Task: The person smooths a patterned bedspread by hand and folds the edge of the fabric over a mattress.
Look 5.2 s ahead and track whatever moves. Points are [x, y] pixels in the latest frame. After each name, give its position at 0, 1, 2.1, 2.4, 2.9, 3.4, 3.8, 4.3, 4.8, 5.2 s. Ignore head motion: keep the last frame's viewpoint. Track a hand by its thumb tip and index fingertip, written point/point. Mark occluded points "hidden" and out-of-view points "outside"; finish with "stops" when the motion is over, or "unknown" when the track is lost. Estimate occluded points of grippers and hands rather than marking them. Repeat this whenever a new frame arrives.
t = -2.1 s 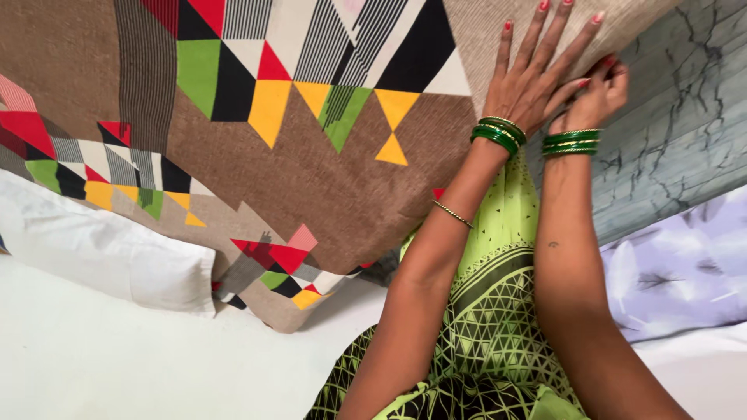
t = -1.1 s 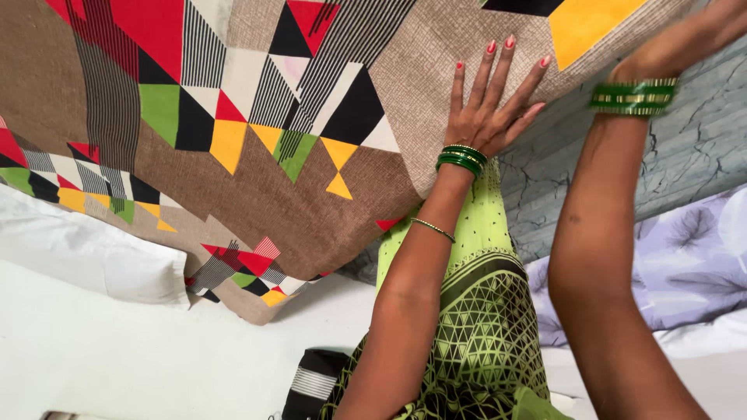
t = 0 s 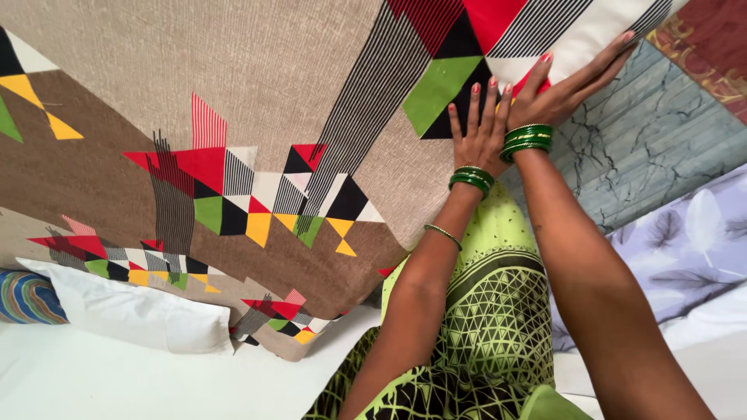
brown bedspread with colorful geometric pattern: [257, 140] [328, 99] [336, 118] [334, 91] [343, 63] [401, 88] [422, 48] [436, 10] outside outside
left hand: [523, 127]/[506, 88] [541, 135]/[511, 87] outside outside outside outside outside outside outside outside
right hand: [550, 56]/[624, 44] [603, 28]/[651, 4] outside outside outside outside outside outside outside outside

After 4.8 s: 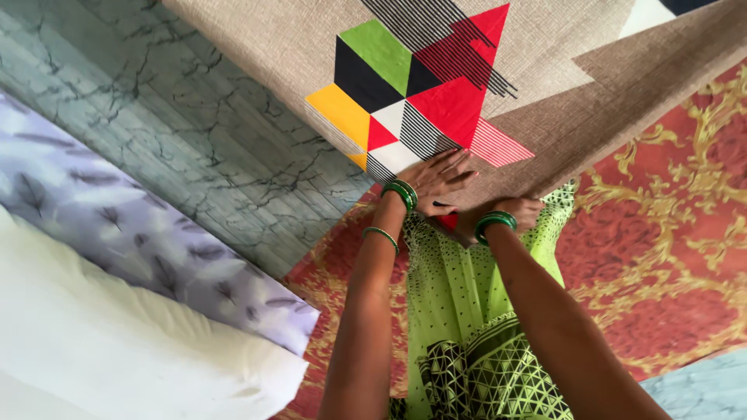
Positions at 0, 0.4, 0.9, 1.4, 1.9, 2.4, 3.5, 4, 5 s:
brown bedspread with colorful geometric pattern: [455, 76] [496, 73] [519, 71] [505, 40] outside outside outside outside outside
left hand: [454, 209]/[478, 173] [510, 175]/[497, 139] [639, 64]/[585, 20] [650, 48]/outside [656, 43]/outside [661, 39]/outside outside outside outside
right hand: [539, 202]/[535, 206] [568, 194]/[566, 189] outside/[734, 53] outside outside outside outside outside outside

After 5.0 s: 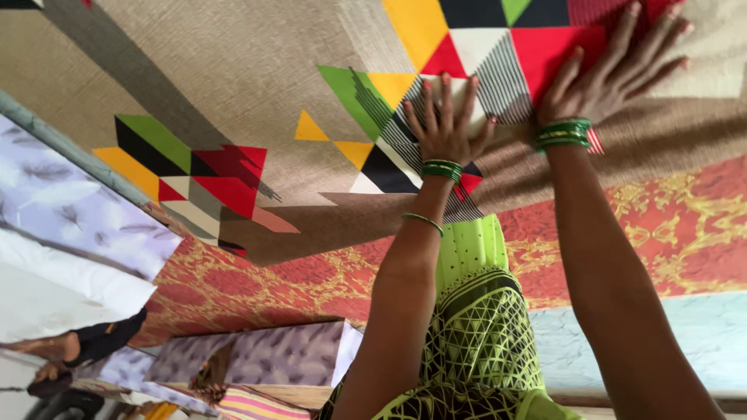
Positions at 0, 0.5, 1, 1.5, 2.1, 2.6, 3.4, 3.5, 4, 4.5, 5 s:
brown bedspread with colorful geometric pattern: [368, 105] [360, 115] [366, 131] [386, 122] [390, 109] [405, 89] [416, 157] [417, 161] [413, 196] [364, 183] [357, 183]
left hand: [493, 115]/[472, 76] [494, 115]/[474, 78] [498, 116]/[475, 79] [498, 117]/[474, 77] [497, 117]/[474, 77] [492, 119]/[468, 79] [504, 140]/[488, 109] [505, 150]/[492, 121] [493, 179]/[478, 161] [468, 197]/[460, 185] [466, 204]/[462, 193]
right hand: [584, 47]/[642, 6] [580, 49]/[635, 7] [575, 49]/[630, 7] [572, 50]/[630, 5] [572, 48]/[631, 1] [574, 60]/[626, 13] [523, 225]/[504, 198] [524, 219]/[503, 196] [515, 222]/[495, 207] [493, 196]/[472, 176] [496, 198]/[477, 189]

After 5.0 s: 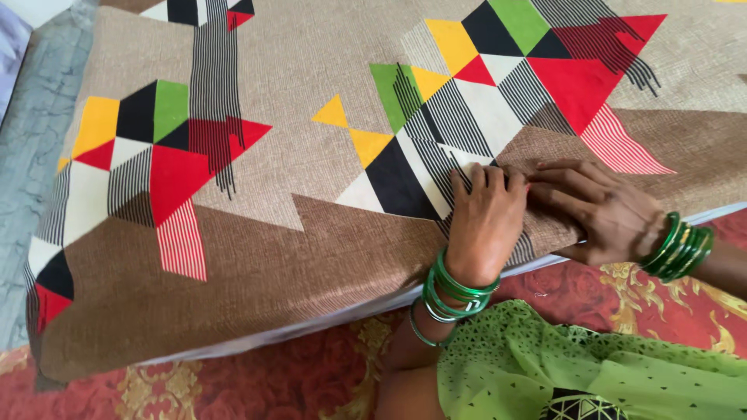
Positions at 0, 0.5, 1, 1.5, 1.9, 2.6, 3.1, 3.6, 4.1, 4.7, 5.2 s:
brown bedspread with colorful geometric pattern: [368, 146] [441, 157] [500, 169] [501, 147] [433, 169] [430, 199] [387, 195] [408, 191] [469, 165] [437, 192] [312, 219]
left hand: [518, 191]/[509, 174] [576, 212]/[568, 188] [579, 249]/[583, 238] [550, 251]/[549, 255] [523, 255]/[504, 260] [467, 265]/[462, 263] [480, 268]/[465, 268] [476, 276]/[467, 271] [404, 275]/[408, 275] [406, 273]/[410, 275] [351, 297]/[349, 301]
right hand: [555, 253]/[528, 186] [577, 234]/[582, 232] [632, 239]/[623, 227] [603, 247]/[598, 232] [562, 252]/[552, 243] [520, 262]/[509, 248] [512, 264]/[499, 253] [500, 273]/[498, 259] [479, 272]/[466, 264] [467, 276]/[457, 269] [420, 290]/[403, 279]

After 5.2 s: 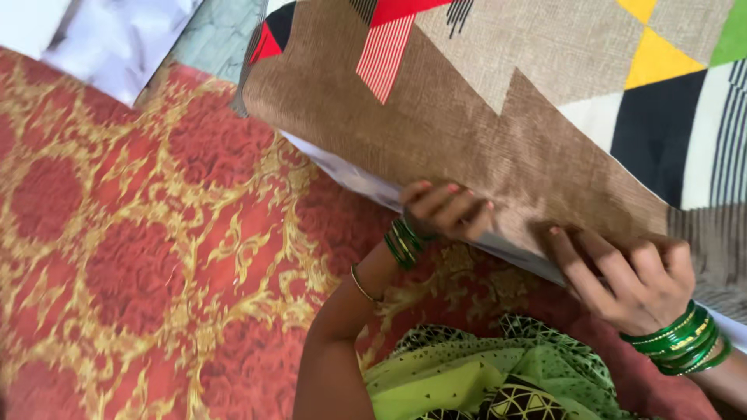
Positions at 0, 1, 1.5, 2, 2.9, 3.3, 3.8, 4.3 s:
brown bedspread with colorful geometric pattern: [519, 105] [473, 88] [508, 108] [620, 97] [455, 81] [450, 64] [413, 92] [388, 83]
left hand: [489, 209]/[487, 210] [485, 220]/[486, 207] [438, 192]/[434, 193] [421, 184]/[423, 184] [373, 161]/[373, 161] [374, 167]/[365, 166] [364, 175]/[351, 159] [317, 131]/[311, 135]
right hand: [570, 255]/[563, 232] [509, 250]/[522, 237] [498, 221]/[492, 206] [487, 229]/[483, 221] [417, 186]/[405, 170] [425, 192]/[413, 177] [395, 184]/[394, 173] [360, 167]/[352, 149]

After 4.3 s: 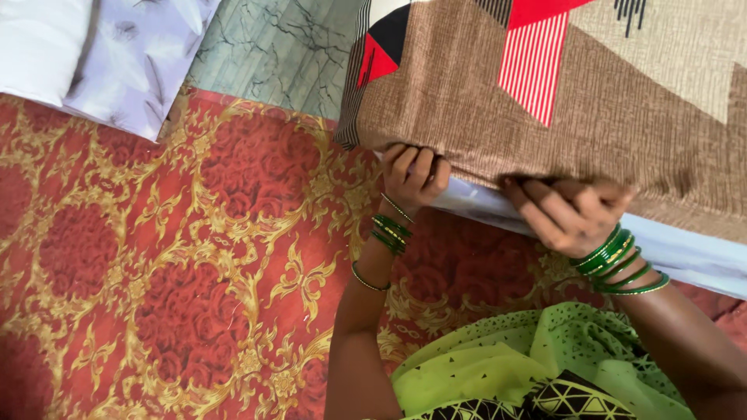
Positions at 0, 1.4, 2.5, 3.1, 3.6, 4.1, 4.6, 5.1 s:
brown bedspread with colorful geometric pattern: [554, 93] [572, 79] [693, 77] [587, 81] [500, 80] [520, 69] [557, 63] [608, 74]
left hand: [439, 157]/[440, 164] [423, 165]/[420, 168] [408, 158]/[408, 147] [412, 161]/[405, 151] [389, 139]/[393, 145] [384, 144]/[386, 146] [431, 172]/[426, 164] [514, 182]/[526, 182]
right hand: [519, 196]/[509, 177] [497, 194]/[490, 174] [523, 207]/[511, 193] [505, 204]/[491, 187] [439, 184]/[430, 163] [428, 179]/[424, 152] [514, 192]/[518, 197] [592, 196]/[594, 205]

